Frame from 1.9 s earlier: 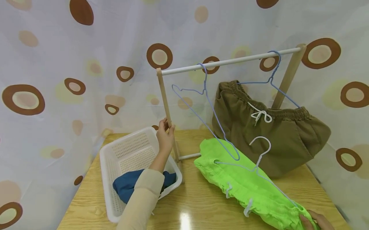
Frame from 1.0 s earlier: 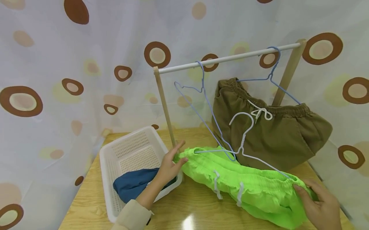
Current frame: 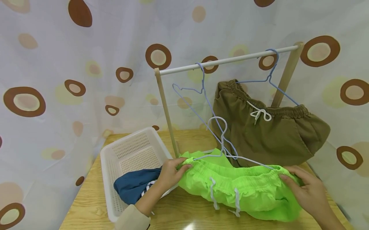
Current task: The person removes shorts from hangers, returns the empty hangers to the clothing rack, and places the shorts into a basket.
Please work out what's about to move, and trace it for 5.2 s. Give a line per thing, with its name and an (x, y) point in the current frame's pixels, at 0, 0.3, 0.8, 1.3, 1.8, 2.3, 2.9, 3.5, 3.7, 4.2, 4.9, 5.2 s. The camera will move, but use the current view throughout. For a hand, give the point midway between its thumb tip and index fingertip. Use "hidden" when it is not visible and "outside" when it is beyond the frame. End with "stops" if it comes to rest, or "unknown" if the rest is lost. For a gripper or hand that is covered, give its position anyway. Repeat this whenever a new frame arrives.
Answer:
neon green shorts: (239, 187) (238, 188) (239, 182) (240, 185) (239, 189) (232, 190) (226, 191) (226, 193) (226, 193) (227, 194) stops
white wire hanger: (224, 157) (220, 158) (215, 156) (214, 155) (220, 153) (219, 150) (220, 152) (223, 157) (225, 159) (228, 164) (233, 170) (242, 170)
left hand: (196, 162) (196, 162) (190, 161) (185, 163) (182, 161) (182, 162) (185, 164) (188, 165) (190, 165) (194, 165) (195, 161) (188, 156)
right hand: (279, 171) (276, 169) (289, 161) (297, 164) (295, 171) (274, 177) (253, 173) (275, 159) (292, 153) (287, 167) (296, 178) (308, 183)

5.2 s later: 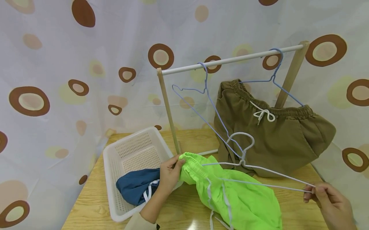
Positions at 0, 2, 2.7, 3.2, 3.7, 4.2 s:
white wire hanger: (244, 171) (304, 133) (277, 111) (261, 96) (239, 95) (231, 98)
left hand: (190, 156) (183, 135) (174, 116) (177, 114) (175, 115) (175, 116)
right hand: (312, 185) (366, 187) (329, 163) (310, 144) (284, 132) (273, 131)

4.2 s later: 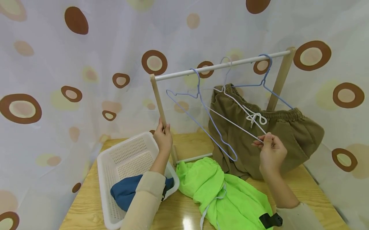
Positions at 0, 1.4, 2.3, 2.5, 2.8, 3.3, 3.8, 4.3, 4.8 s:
neon green shorts: (224, 196) (224, 196) (219, 193) (218, 193) (218, 195) stops
left hand: (169, 120) (170, 121) (170, 121) (170, 121) (170, 121) (170, 121) (161, 132) (129, 153) (108, 176)
right hand: (264, 133) (232, 166) (211, 196) (209, 192) (207, 186) (208, 184) (210, 186) (211, 185) (213, 187)

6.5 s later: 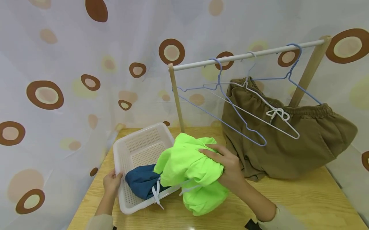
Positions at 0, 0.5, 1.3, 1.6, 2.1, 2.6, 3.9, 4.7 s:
neon green shorts: (193, 171) (156, 142) (150, 160) stops
left hand: (126, 169) (125, 169) (125, 168) (125, 168) (125, 168) (128, 158) (175, 128) (185, 114)
right hand: (204, 154) (170, 142) (163, 164) (167, 165) (190, 167) (218, 173) (309, 157) (348, 112)

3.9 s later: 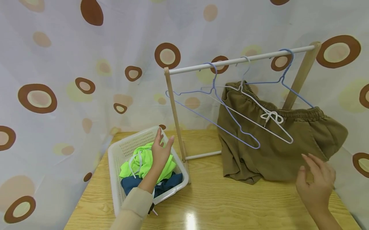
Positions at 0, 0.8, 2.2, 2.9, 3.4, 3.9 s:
brown shorts: (278, 136) (278, 136) (270, 139) (274, 138) (283, 146) (284, 161)
blue wire hanger: (281, 88) (281, 88) (279, 90) (285, 85) (308, 93) (310, 115)
left hand: (171, 131) (181, 117) stops
right hand: (302, 159) (338, 115) (317, 123) (327, 118) (347, 140) (349, 169)

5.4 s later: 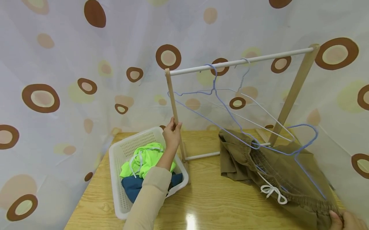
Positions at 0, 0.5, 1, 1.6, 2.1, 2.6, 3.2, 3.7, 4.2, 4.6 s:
brown shorts: (278, 178) (275, 181) (266, 181) (254, 180) (249, 181) (247, 181) (246, 180) (250, 180) (250, 183) (245, 183)
blue wire hanger: (291, 162) (274, 171) (261, 169) (245, 166) (237, 162) (232, 159) (225, 161) (219, 162) (221, 154) (219, 153)
left hand: (182, 119) (182, 119) (189, 131) (204, 159) (203, 164) (203, 160) (195, 164) (189, 166) (185, 160) (187, 161)
right hand: (335, 212) (326, 214) unknown

